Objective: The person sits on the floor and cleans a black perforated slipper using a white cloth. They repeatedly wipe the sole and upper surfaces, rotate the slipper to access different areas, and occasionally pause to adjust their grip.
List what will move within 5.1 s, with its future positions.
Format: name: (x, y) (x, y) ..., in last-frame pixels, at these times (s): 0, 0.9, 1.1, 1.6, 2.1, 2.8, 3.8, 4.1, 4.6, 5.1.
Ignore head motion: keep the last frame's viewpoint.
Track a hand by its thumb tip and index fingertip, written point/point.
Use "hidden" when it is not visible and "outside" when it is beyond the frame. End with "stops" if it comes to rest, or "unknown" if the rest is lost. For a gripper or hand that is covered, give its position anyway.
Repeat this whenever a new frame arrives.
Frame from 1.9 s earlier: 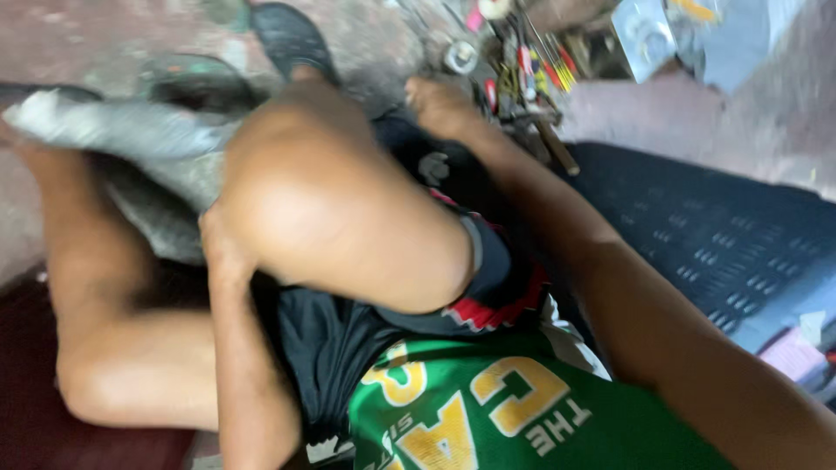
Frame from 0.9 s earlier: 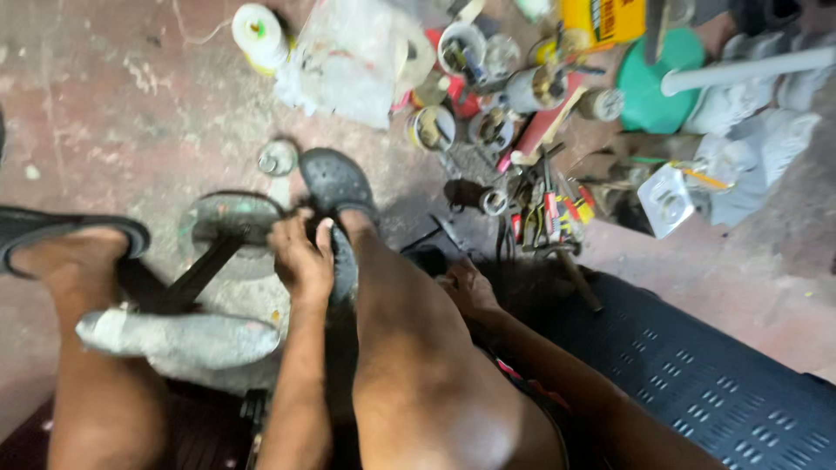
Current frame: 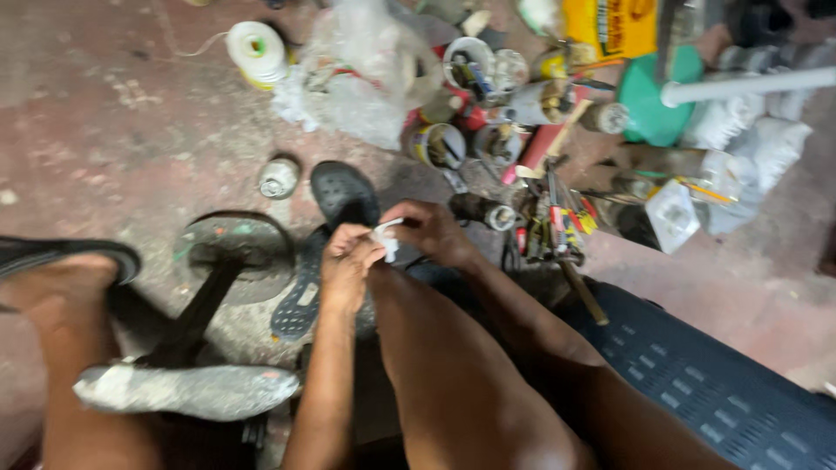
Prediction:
black perforated slipper: (300, 290) (300, 290) (300, 290) (300, 290) (300, 290) (300, 290) (300, 290) (300, 290) (338, 304) outside
small white cloth: (385, 238) (379, 220) (354, 199) (321, 178) (335, 198) (340, 203) (366, 214) (373, 222) (410, 245) (631, 281)
small glass bottle: (278, 178) (278, 178) (293, 180) (307, 201) (322, 230) (329, 237) (292, 179) (279, 177) stops
left hand: (371, 235)/(367, 234) (322, 207)/(262, 181) (333, 183)/(279, 157) (334, 207)/(301, 188) (345, 238)/(315, 238) (349, 243)/(319, 241) (324, 187)/(267, 159) (307, 232)/(311, 224) (347, 264)/(335, 259) (352, 390)/(347, 371)
right hand: (388, 232)/(384, 226) (379, 220)/(380, 209) (352, 205)/(354, 193) (316, 180)/(318, 174) (325, 191)/(328, 188) (328, 193)/(329, 192) (367, 202)/(367, 199) (378, 209)/(375, 207) (416, 232)/(413, 230) (716, 288)/(700, 269)

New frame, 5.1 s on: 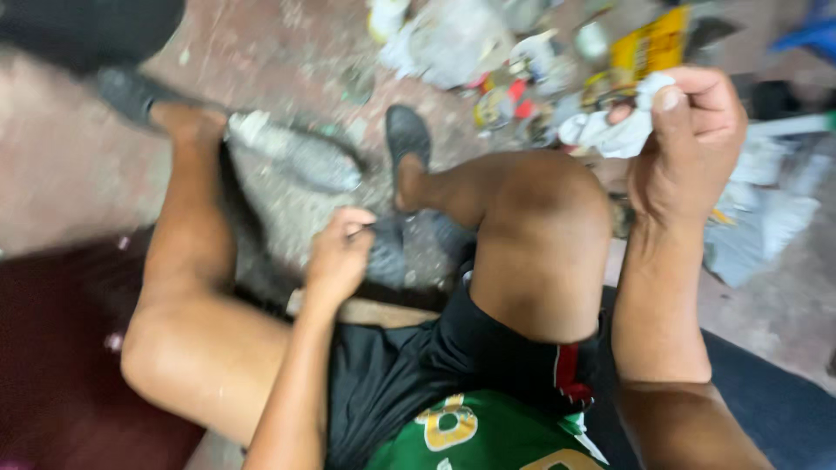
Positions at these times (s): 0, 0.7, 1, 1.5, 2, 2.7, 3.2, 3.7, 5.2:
black perforated slipper: (384, 251) (316, 213) (314, 207) (321, 194) (313, 196) (322, 203) (323, 200) (323, 196) (344, 184)
small white cloth: (617, 125) (282, 191) (280, 195) (273, 165) (281, 199) (313, 225) (315, 135) hidden hidden
left hand: (366, 235)/(366, 221) (305, 175)/(301, 171) (303, 171)/(295, 171) (299, 168)/(282, 156) (300, 168)/(295, 165) (302, 168)/(296, 163) (301, 173)/(296, 167) (285, 174)/(286, 171) (316, 160)/(311, 162)
right hand: (669, 87)/(662, 89) (315, 177)/(320, 167) (335, 185)/(335, 178) (313, 152)/(317, 146) (327, 171)/(332, 166) (352, 175)/(356, 169) (340, 112)/(346, 107) (608, 117)/(632, 113) (511, 194)/(518, 183)

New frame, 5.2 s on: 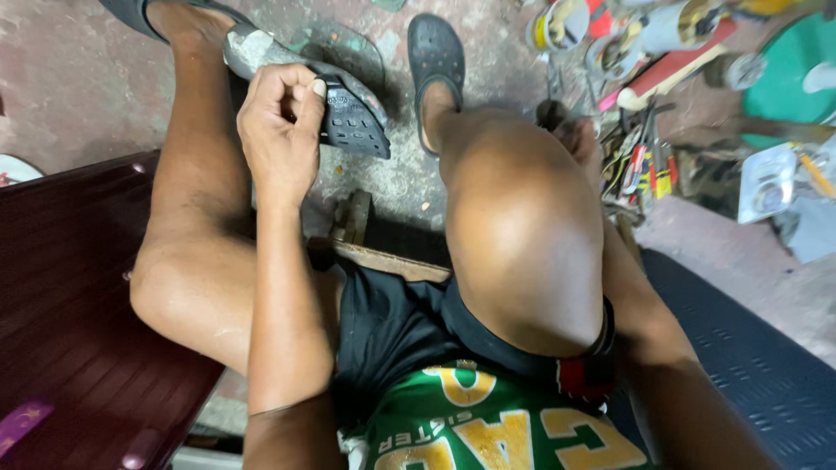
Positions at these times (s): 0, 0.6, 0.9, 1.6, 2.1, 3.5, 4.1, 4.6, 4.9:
black perforated slipper: (350, 117) (350, 131) (352, 120) (358, 120) (352, 132) (369, 121) (370, 125) (360, 133) (358, 130)
metal scissors: hidden hidden (388, 104) (397, 110) (392, 116) (380, 110) (390, 121) (376, 119) (391, 102)
left hand: (318, 82)/(312, 85) (331, 85)/(326, 83) (328, 84)/(321, 80) (326, 88)/(320, 89) (338, 93)/(327, 91) (346, 77)/(334, 66) (357, 69)/(339, 66) (344, 86)/(338, 81) (345, 97)/(343, 94)
right hand: (552, 140)/(563, 126) (470, 103)/(484, 98) (391, 108)/(413, 102) (401, 117)/(413, 109) (392, 124)/(407, 110) (370, 159)/(400, 112) (378, 124)/(379, 114) (382, 134)/(391, 128) (370, 121)/(377, 106)

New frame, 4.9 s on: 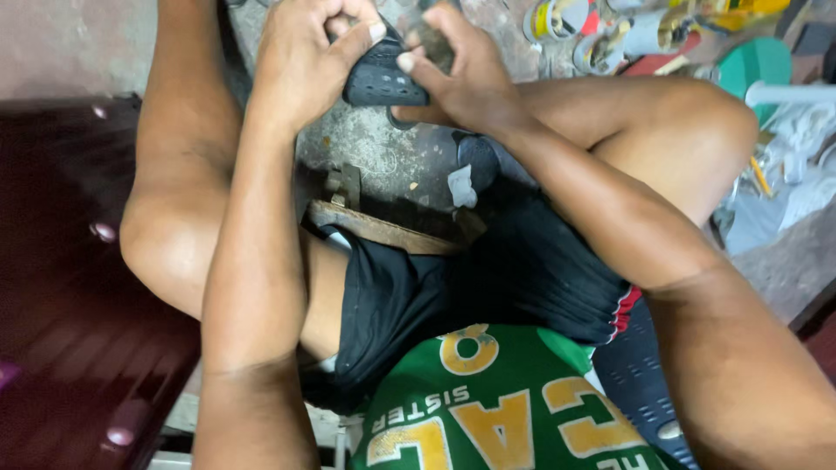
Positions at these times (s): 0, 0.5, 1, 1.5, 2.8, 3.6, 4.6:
black perforated slipper: (381, 73) (369, 92) (355, 72) (345, 84) (348, 90) (370, 91) (382, 83)
metal scissors: (426, 42) (413, 28) (407, 40) (400, 27) (402, 38) (401, 56) (419, 31)
left hand: (373, 35)/(371, 32) (355, 44)/(349, 40) (345, 39)/(349, 19) (355, 37)/(345, 8) (358, 45)/(353, 16) (354, 29)/(350, 38) (380, 21)/(368, 24)
right hand: (402, 60)/(411, 45) (409, 45)/(415, 38) (415, 47)/(422, 34) (412, 42)/(419, 34) (408, 67)/(419, 41) (409, 62)/(416, 44) (407, 50)/(401, 39)

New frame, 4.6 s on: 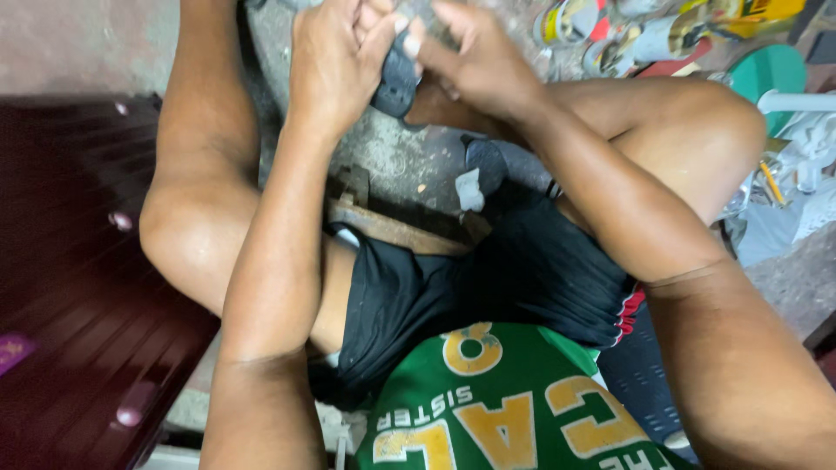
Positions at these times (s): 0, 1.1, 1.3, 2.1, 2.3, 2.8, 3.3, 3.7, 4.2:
black perforated slipper: (395, 78) (316, 19) (324, 21) (334, 32) (341, 32) (343, 34) (347, 35) (338, 38) (347, 26)
metal scissors: (431, 29) (408, 13) (422, 35) (414, 40) (417, 38) (420, 32) (424, 28) (422, 32) (421, 51)
left hand: (394, 18)/(382, 21) (353, 27)/(343, 28) (368, 30)/(347, 28) (386, 50)/(352, 37) (388, 52)/(351, 34) (390, 54)/(365, 44) (390, 53)/(367, 51) (382, 58)/(364, 56) (386, 41)/(365, 37)
right hand: (420, 47)/(414, 37) (408, 45)/(414, 4) (426, 41)/(435, 30) (435, 51)/(433, 22) (429, 57)/(436, 37) (433, 50)/(432, 32) (439, 48)/(440, 31) (444, 42)/(449, 17) (432, 53)/(438, 49)

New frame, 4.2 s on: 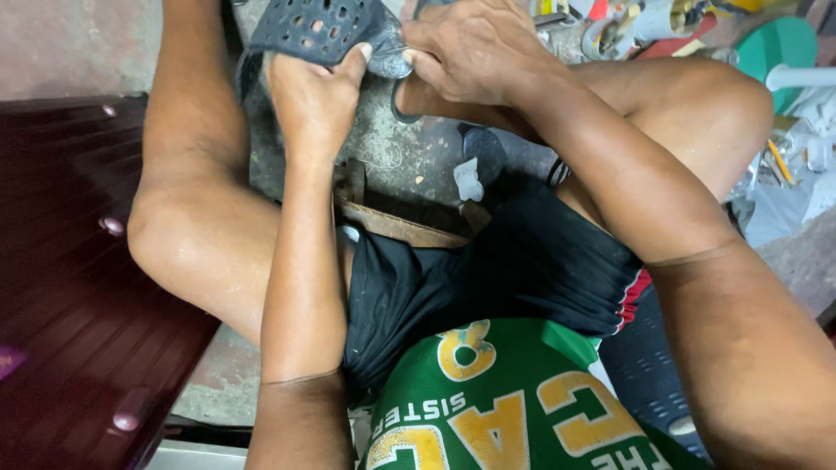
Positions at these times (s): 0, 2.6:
black perforated slipper: (320, 29) (370, 57)
metal scissors: (400, 48) outside
left hand: (362, 41)/(340, 38) (342, 50)/(321, 48)
right hand: (411, 49)/(418, 44) outside

